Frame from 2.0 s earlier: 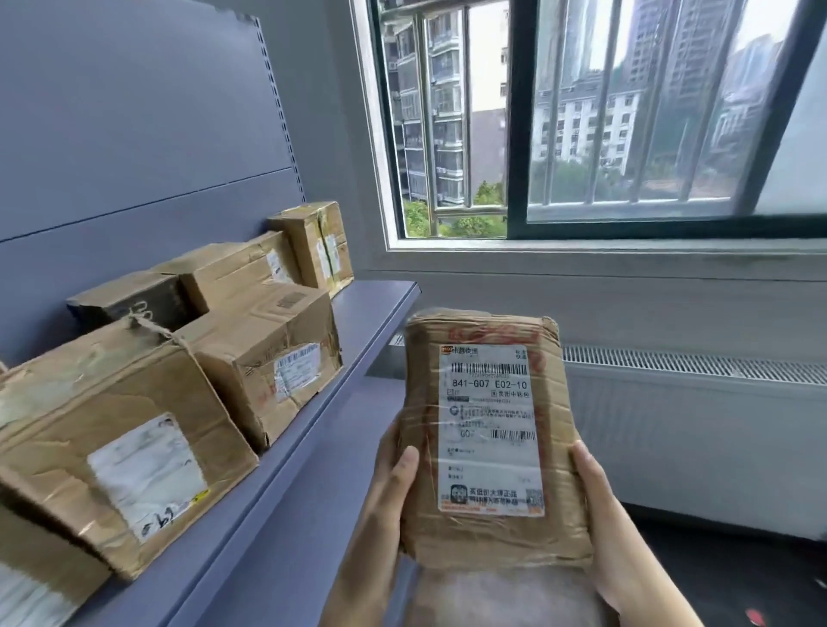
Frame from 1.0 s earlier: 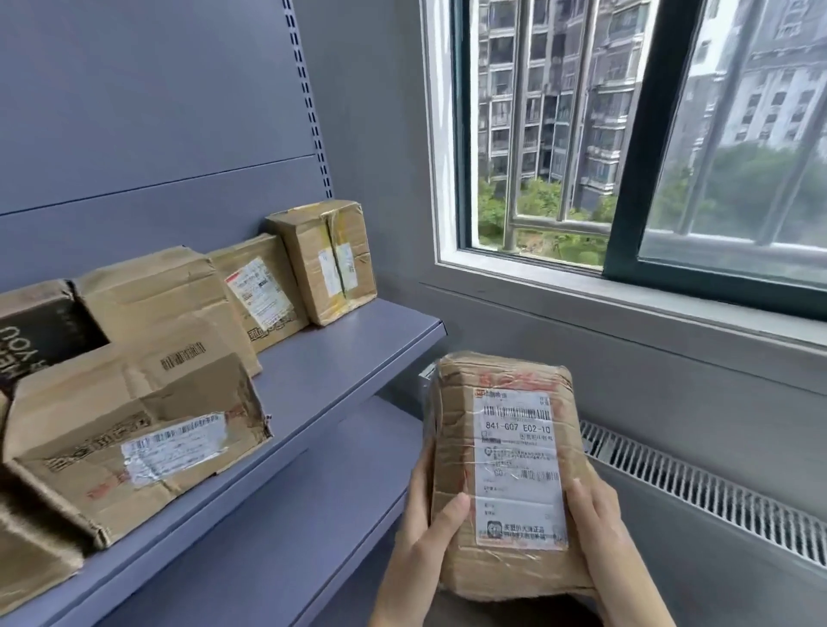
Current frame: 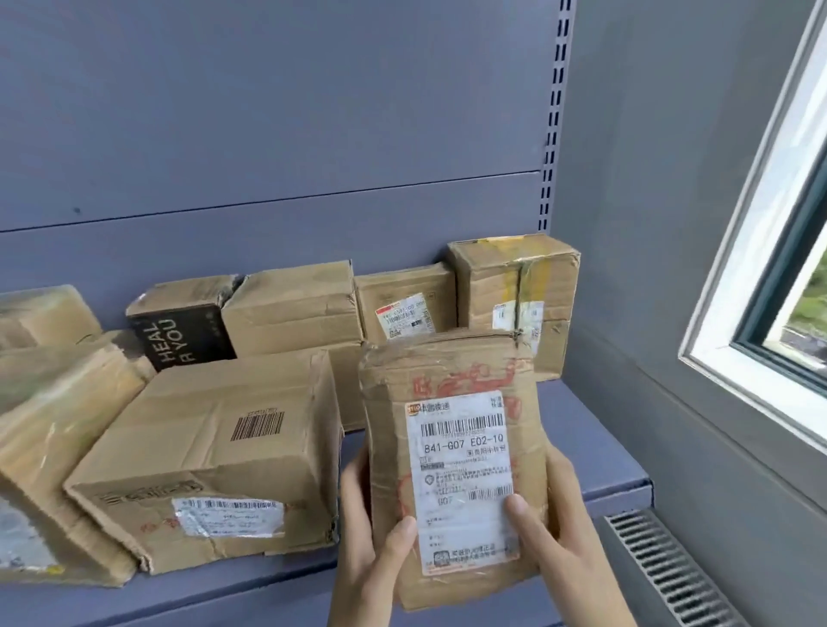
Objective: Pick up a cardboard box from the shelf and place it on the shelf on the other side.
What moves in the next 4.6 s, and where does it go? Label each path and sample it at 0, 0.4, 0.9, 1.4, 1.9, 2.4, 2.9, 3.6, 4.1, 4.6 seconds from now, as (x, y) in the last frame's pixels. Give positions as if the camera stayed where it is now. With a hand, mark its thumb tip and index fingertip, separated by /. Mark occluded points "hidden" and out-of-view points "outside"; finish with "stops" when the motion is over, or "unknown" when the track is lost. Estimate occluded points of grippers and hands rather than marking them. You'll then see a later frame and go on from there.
worn cardboard box with red print and white label: (454, 465) (448, 423) (441, 388) (449, 376) (450, 373) (449, 373) (439, 366) (449, 367) (449, 367) hidden
left hand: (419, 523)/(381, 434) (410, 479)/(376, 421) (410, 449)/(384, 393) (428, 438)/(392, 383) (443, 410)/(393, 377) (438, 405)/(389, 378) (416, 411)/(398, 403) (402, 466)/(359, 436) (280, 612)/(242, 574) outside
right hand: (509, 505)/(518, 425) (485, 473)/(499, 403) (468, 442)/(488, 386) (482, 413)/(491, 368) (481, 415)/(490, 370) (479, 412)/(490, 369) (471, 424)/(481, 377) (483, 451)/(509, 397) (389, 581)/(387, 501) outside

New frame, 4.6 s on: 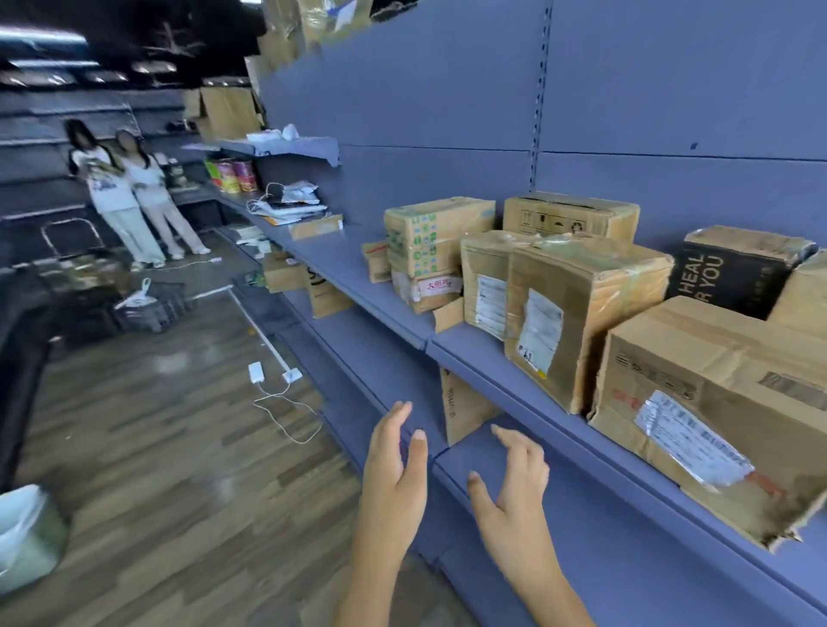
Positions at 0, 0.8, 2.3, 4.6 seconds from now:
flat cardboard box with red stripe: (376, 260) (376, 260) (376, 260) (373, 304)
left hand: (419, 427)/(418, 397) (286, 376)/(288, 356) (358, 248)/(362, 241) (359, 267)/(372, 244)
right hand: (470, 469)/(485, 423) (329, 373)/(337, 346) (364, 275)/(382, 262) (329, 337)/(367, 328)

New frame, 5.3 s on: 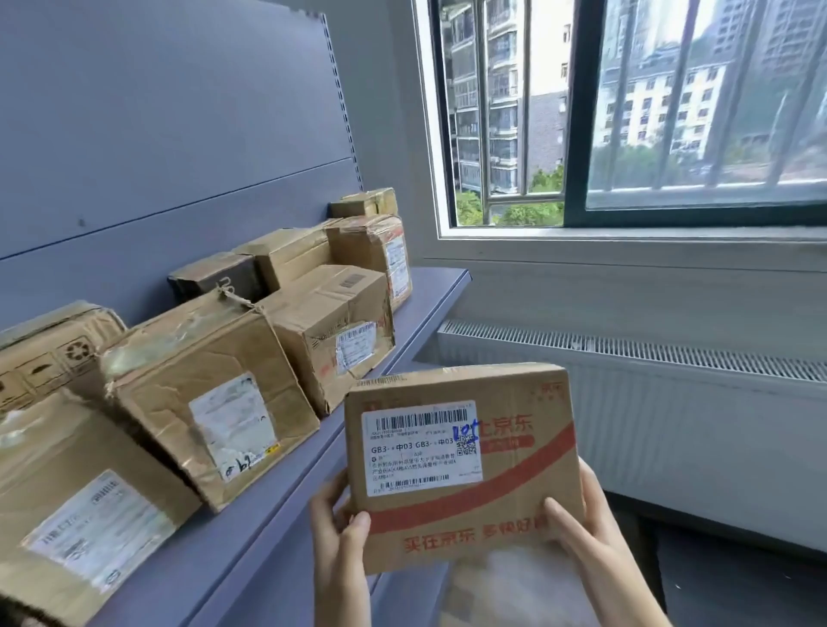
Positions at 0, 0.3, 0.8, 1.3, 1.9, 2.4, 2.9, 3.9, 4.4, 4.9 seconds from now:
flat cardboard box with red stripe: (463, 465) (565, 357) (558, 301) (501, 249) (459, 241) (441, 241) (423, 246) (414, 237) stops
left hand: (361, 513)/(354, 466) (495, 395)/(483, 369) (511, 316)/(500, 311) (469, 265)/(466, 259) (447, 264)/(433, 250) (432, 262)/(415, 261) (418, 264)/(420, 278) (447, 283)/(424, 280) (434, 268)/(411, 267) (435, 275)/(423, 277)
right hand: (542, 507)/(549, 443) (625, 386)/(622, 342) (598, 331)/(599, 297) (527, 267)/(529, 246) (479, 252)/(476, 232) (462, 249)/(459, 230) (441, 258)/(436, 238) (436, 273)/(420, 264) (431, 274)/(416, 266) (439, 286)/(425, 279)

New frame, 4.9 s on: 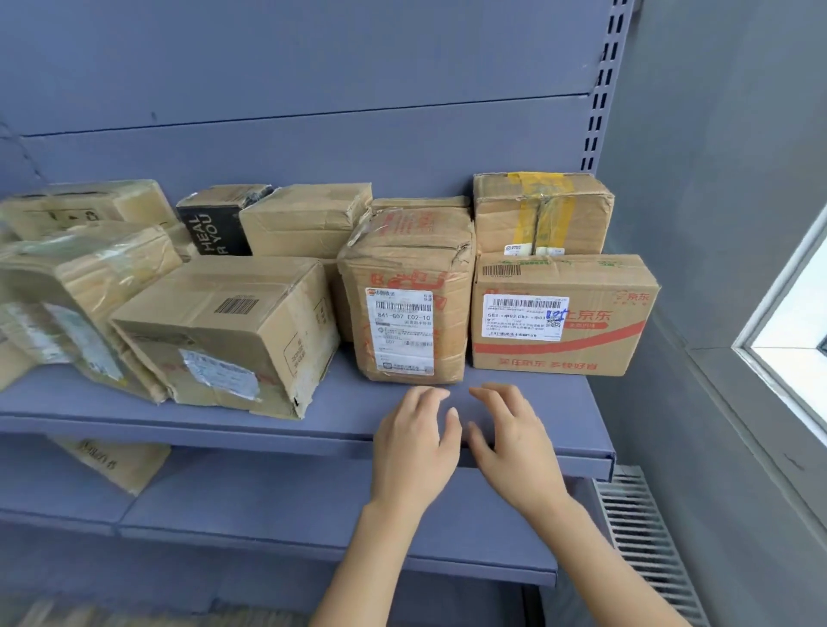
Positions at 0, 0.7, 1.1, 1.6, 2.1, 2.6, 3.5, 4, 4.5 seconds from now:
left hand: (452, 405)/(448, 386) (55, 523)/(70, 510) outside outside outside outside outside unknown
right hand: (471, 424)/(470, 391) (103, 523)/(95, 506) outside outside outside outside outside outside outside

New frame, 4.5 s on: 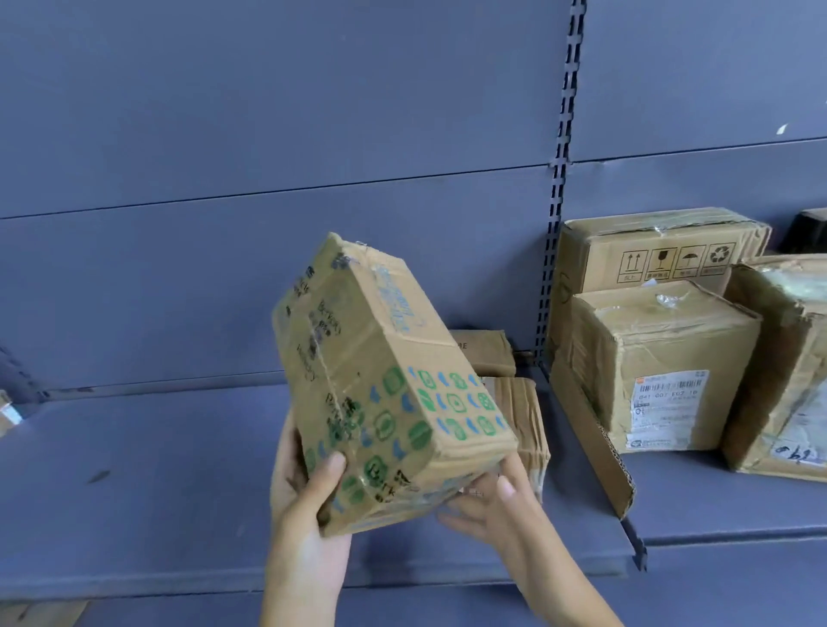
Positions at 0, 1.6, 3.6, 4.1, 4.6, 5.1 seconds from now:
tall cardboard box with green and blue icons: (385, 385) (454, 433) outside (725, 423) (724, 425) (758, 434)
left hand: (347, 460)/(331, 395) (333, 519)/(329, 373) outside/(770, 476) (708, 529)/(688, 434) (709, 527)/(670, 433) (738, 531)/(641, 447)
right hand: (436, 484)/(444, 442) outside/(491, 461) outside (772, 518)/(741, 443) (771, 511)/(746, 433) (806, 531)/outside

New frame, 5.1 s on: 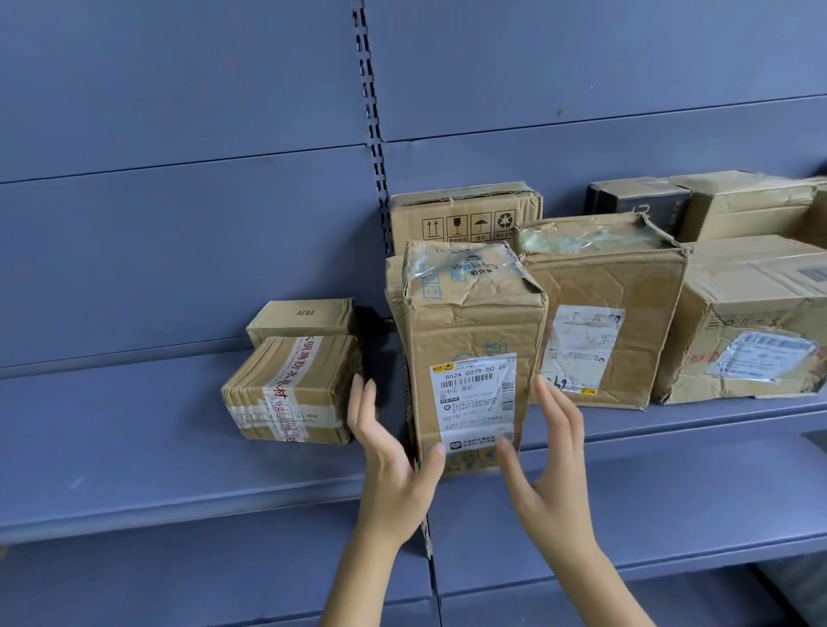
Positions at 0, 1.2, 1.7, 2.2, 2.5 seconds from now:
left hand: (442, 433)/(377, 374) (429, 416)/(419, 360) (433, 416)/(388, 364) (334, 394)/(300, 359) (292, 395)/(265, 366)
right hand: (501, 432)/(534, 375) (454, 416)/(483, 364) (483, 427)/(529, 376) (477, 443)/(501, 403) (305, 505)/(307, 454)

